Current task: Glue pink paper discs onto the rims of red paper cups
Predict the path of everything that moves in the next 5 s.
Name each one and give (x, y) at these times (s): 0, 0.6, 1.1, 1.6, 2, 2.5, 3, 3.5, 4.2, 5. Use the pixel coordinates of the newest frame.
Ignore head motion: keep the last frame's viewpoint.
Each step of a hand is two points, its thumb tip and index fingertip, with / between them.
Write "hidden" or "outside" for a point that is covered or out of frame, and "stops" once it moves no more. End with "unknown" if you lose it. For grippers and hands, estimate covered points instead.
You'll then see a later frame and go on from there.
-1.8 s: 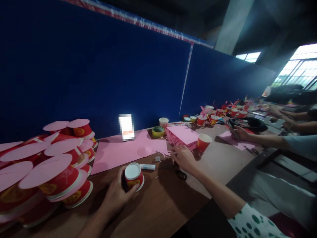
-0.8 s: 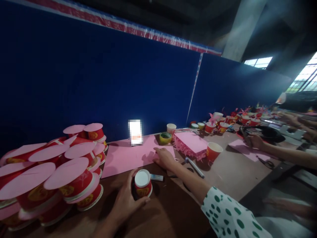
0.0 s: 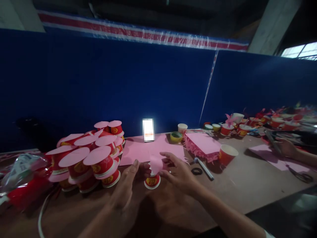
pink paper disc: (156, 164) (163, 187) (161, 191) (152, 166) (153, 168) stops
left hand: (140, 161)/(150, 165) (155, 186)/(156, 190) (154, 186)/(154, 185) (149, 157)/(144, 156) (152, 160)/(146, 159) (150, 161)/(144, 159) (151, 163)/(145, 161) (144, 164)/(141, 160) (142, 185)/(151, 175) (142, 186)/(151, 175)
right hand: (161, 171)/(161, 153) (172, 187)/(169, 171) (167, 183)/(166, 174) (156, 157)/(157, 153) (157, 160)/(158, 156) (157, 161)/(158, 157) (156, 162)/(158, 158) (162, 159)/(160, 155) (161, 187)/(154, 177) (161, 184)/(155, 171)

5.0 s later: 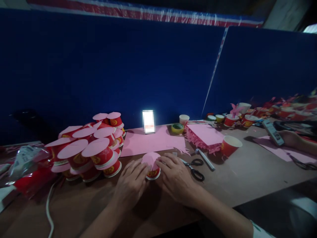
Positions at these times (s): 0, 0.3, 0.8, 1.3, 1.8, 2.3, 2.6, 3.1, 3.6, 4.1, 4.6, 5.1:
red paper cup: (153, 174) (150, 176) (149, 178) (148, 180) (146, 181) (145, 185) (144, 186) (144, 187) (144, 187) (143, 186) stops
pink paper disc: (151, 161) (150, 163) (149, 164) (147, 165) (147, 167) (145, 170) (145, 172) (145, 173) (145, 174) (144, 171) stops
left hand: (142, 177)/(150, 166) (138, 175)/(147, 166) (135, 176)/(145, 168) (134, 177)/(144, 170) (132, 177)/(142, 170) (131, 176)/(140, 169) (130, 177)/(140, 168) (134, 175)/(142, 164) (135, 173)/(143, 162) (127, 184)/(136, 172) (126, 181)/(136, 170) (129, 180)/(137, 169)
right hand: (161, 175)/(154, 163) (159, 178)/(153, 169) (158, 181)/(152, 173) (159, 182)/(152, 175) (158, 183)/(151, 172) (155, 181)/(148, 170) (157, 184)/(148, 172) (152, 181)/(146, 166) (153, 182)/(145, 163) (155, 185)/(147, 173) (149, 192)/(143, 178) (148, 188)/(140, 179)

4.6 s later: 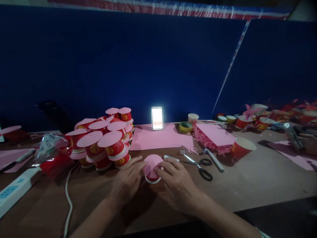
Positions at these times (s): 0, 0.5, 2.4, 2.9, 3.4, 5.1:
red paper cup: (153, 178) (151, 178) hidden (89, 173) stops
pink paper disc: (153, 165) (153, 163) hidden (80, 165) stops
right hand: (159, 185)/(154, 171) (158, 181)/(151, 172) (179, 173)/(175, 156) (180, 175)/(174, 158) (175, 179)/(168, 165) (189, 141)/(182, 140)

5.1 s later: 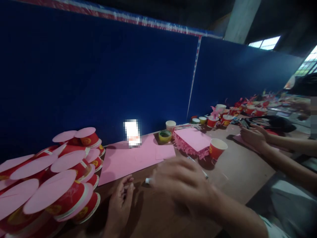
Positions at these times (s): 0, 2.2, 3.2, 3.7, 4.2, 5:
glue stick: (149, 181) (149, 181) (158, 166) (164, 149) (164, 145) (164, 145)
black-handled scissors: (188, 197) (188, 197) (188, 197) (188, 197) (188, 194) (174, 179)
small pink paper square: (165, 152) (124, 196) (126, 192) (127, 193) (130, 192) (128, 169)
left hand: (134, 185)/(131, 177) (131, 186)/(128, 179) (131, 186)/(125, 184) (132, 187)/(127, 180) (133, 188)/(128, 178) (132, 167)/(127, 168)
right hand: (166, 174)/(160, 169) (198, 184)/(187, 181) (163, 169)/(162, 167) (170, 148)/(167, 145) (198, 193)/(187, 186) (174, 176)/(167, 170)

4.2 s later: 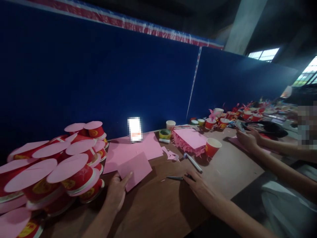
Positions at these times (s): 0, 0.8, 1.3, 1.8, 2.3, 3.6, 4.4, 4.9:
black-handled scissors: (182, 178) (171, 160) (152, 157) (147, 163) stops
small pink paper square: (135, 170) (133, 154) (132, 154) (135, 157) stops
left hand: (135, 174)/(130, 167) (134, 157)/(129, 158) (131, 157)/(127, 157) (136, 161)/(132, 160) (137, 161)/(131, 161) (138, 160)/(134, 160) (141, 160)/(138, 159) (139, 160)/(137, 160)
right hand: (192, 183)/(182, 178) (172, 166)/(165, 161) (151, 164)/(152, 157) (148, 170)/(146, 168) stops

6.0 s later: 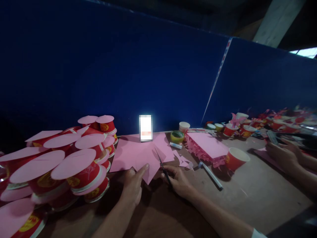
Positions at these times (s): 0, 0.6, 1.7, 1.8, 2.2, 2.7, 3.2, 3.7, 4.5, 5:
black-handled scissors: (162, 168) (165, 169) (165, 169) (165, 169) (166, 169) (166, 169) (165, 169) (166, 168) (166, 169) (169, 171)

